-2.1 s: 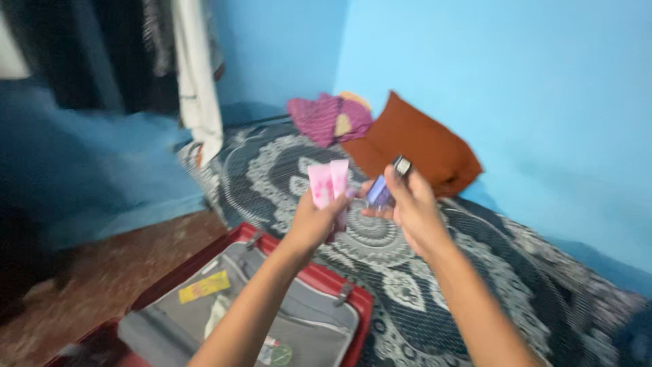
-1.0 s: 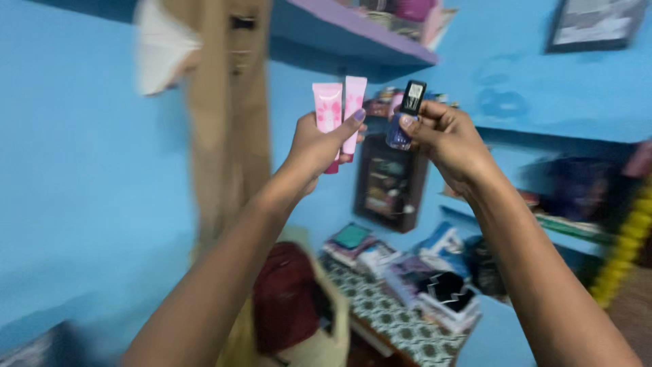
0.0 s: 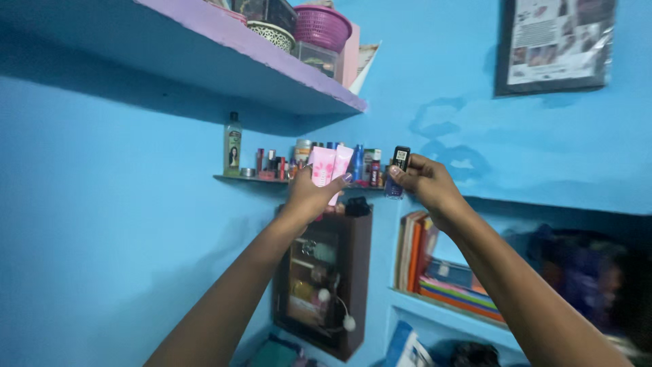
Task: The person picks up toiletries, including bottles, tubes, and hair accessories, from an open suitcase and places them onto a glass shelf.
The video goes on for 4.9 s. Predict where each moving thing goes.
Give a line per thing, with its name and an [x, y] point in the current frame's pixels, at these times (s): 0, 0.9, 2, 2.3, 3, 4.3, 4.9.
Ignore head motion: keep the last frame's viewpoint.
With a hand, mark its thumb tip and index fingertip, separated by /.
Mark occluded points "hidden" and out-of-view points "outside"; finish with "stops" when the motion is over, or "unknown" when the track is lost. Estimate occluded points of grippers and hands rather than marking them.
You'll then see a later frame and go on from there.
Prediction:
slim pink tube: [341, 168] [326, 162] [333, 168] [332, 169] [329, 169] [327, 170] [326, 174]
blue nail polish bottle with black cap: [397, 172] [340, 178] [338, 174] [338, 175] [337, 173] [338, 181] [336, 180]
left hand: [346, 178]/[339, 175] [326, 165]/[324, 166] [338, 177]/[332, 173] [338, 179]/[332, 173] [337, 177]/[333, 175] [331, 176]/[328, 174] [333, 175]/[326, 174]
right hand: [392, 168]/[386, 168] [338, 178]/[343, 179] [340, 169]/[342, 172] [339, 168]/[339, 171] [340, 167]/[336, 168] [335, 175]/[339, 176] [338, 179]/[338, 170]

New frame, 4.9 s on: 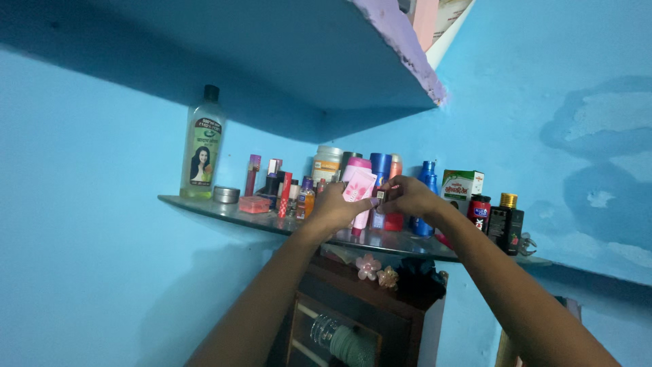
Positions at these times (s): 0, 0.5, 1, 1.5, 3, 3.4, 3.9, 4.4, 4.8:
wide pink floral tube: [358, 191] [356, 189] [369, 194] [368, 191] [413, 202] [411, 206] [406, 224] stops
slim pink tube: [366, 202] [374, 201] [402, 202] [382, 214] stops
pale pink nail polish bottle: hidden hidden hidden hidden [368, 186] [371, 190] [380, 200] [389, 217] [367, 217]
left hand: [375, 202]/[360, 196] [375, 200]/[352, 192] [387, 204]/[362, 201] [383, 191]/[367, 210] [371, 177]/[377, 197] [379, 196]/[366, 186] [386, 205]/[385, 195] [354, 184]/[353, 174] [344, 179]/[341, 173]
right hand: [381, 209]/[382, 191] [371, 218]/[372, 205] [398, 213]/[407, 211] [401, 209]/[408, 211] [412, 198]/[424, 195] [412, 198]/[422, 197] [387, 184]/[383, 189] [387, 201]/[398, 198] [366, 202]/[378, 193]

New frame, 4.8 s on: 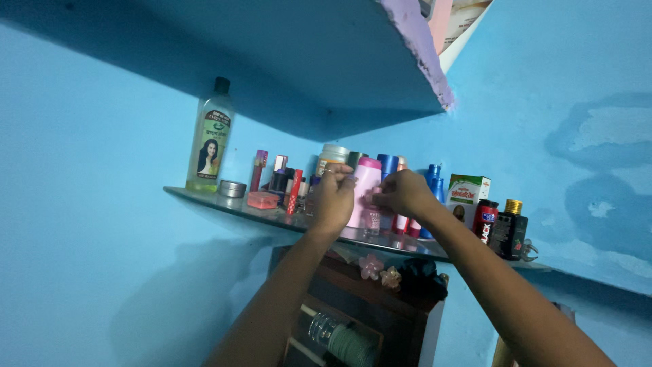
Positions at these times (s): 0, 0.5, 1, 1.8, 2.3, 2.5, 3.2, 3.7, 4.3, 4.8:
left hand: [352, 177]/[349, 171] [341, 178]/[339, 174] [261, 195]/[261, 170] unknown
right hand: [372, 201]/[384, 193] [364, 181]/[383, 171] [304, 163]/[319, 145] unknown

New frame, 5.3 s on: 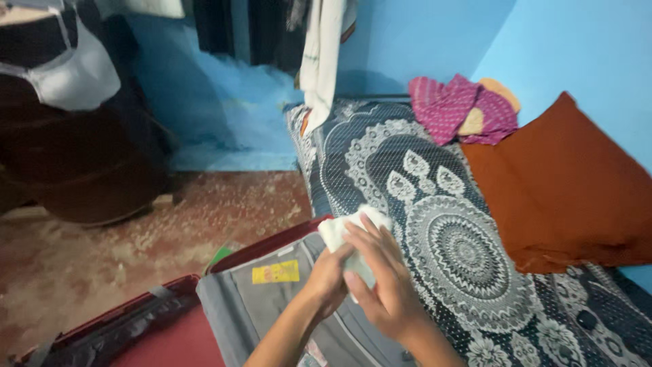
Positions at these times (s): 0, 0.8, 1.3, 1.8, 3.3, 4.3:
white folded cloth: [352, 236] [406, 327] [360, 249] [341, 255] [333, 224] hidden
yellow sunscreen tube: [276, 272] [276, 272] [276, 272] [276, 272] [402, 221] hidden
left hand: [353, 241]/[367, 235] [329, 201]/[362, 209] [319, 236]/[327, 219] [307, 219]/[317, 225] [332, 234]/[336, 233] unknown
right hand: [354, 275]/[351, 240] [396, 235]/[389, 218] [379, 232]/[373, 224] [362, 225]/[355, 239] [420, 203]/[419, 202] unknown

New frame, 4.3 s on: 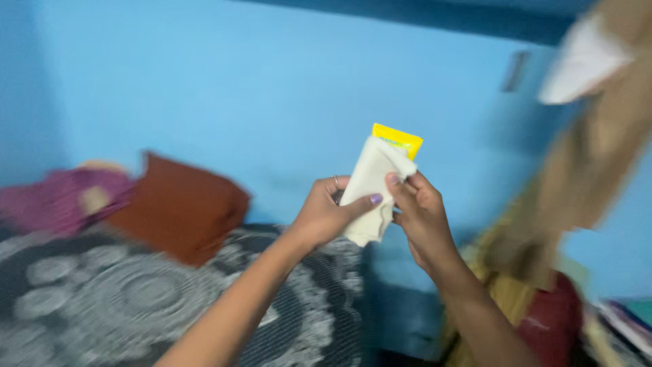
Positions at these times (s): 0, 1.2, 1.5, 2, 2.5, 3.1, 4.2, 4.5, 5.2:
white folded cloth: [374, 189] outside outside outside outside outside stops
yellow sunscreen tube: [394, 145] outside outside outside outside outside outside outside outside
left hand: [378, 199]/[379, 196] outside outside outside outside outside outside outside outside
right hand: [391, 179]/[383, 169] outside outside outside outside outside outside outside outside

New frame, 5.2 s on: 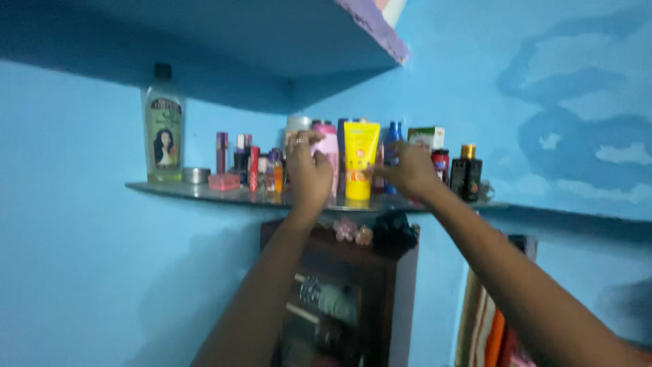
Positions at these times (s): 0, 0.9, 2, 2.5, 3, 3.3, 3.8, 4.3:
left hand: [317, 153]/[320, 138] [163, 327]/[148, 229] unknown
right hand: [369, 170]/[389, 149] [281, 264]/[310, 181] unknown

